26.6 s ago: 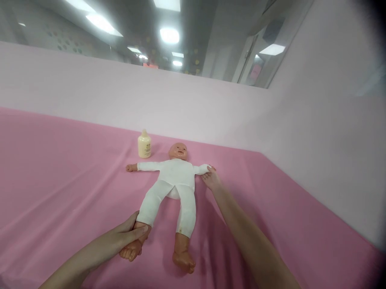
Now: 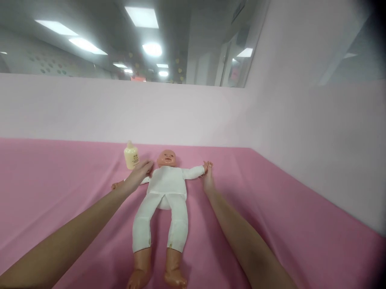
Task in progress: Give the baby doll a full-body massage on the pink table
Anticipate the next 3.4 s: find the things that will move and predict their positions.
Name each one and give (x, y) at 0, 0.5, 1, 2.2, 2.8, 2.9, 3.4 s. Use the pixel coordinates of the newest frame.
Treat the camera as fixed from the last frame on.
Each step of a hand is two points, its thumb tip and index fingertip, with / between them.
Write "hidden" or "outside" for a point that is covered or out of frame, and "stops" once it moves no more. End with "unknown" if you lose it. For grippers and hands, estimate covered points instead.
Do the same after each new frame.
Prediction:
left hand: (156, 162)/(153, 167) (205, 160)/(204, 167) (207, 166)/(206, 172) (203, 161)/(204, 173) (206, 166)/(206, 173) (205, 164)/(206, 173) (202, 159)/(204, 171)
right hand: (209, 163)/(203, 161) (201, 166)/(201, 166) unknown

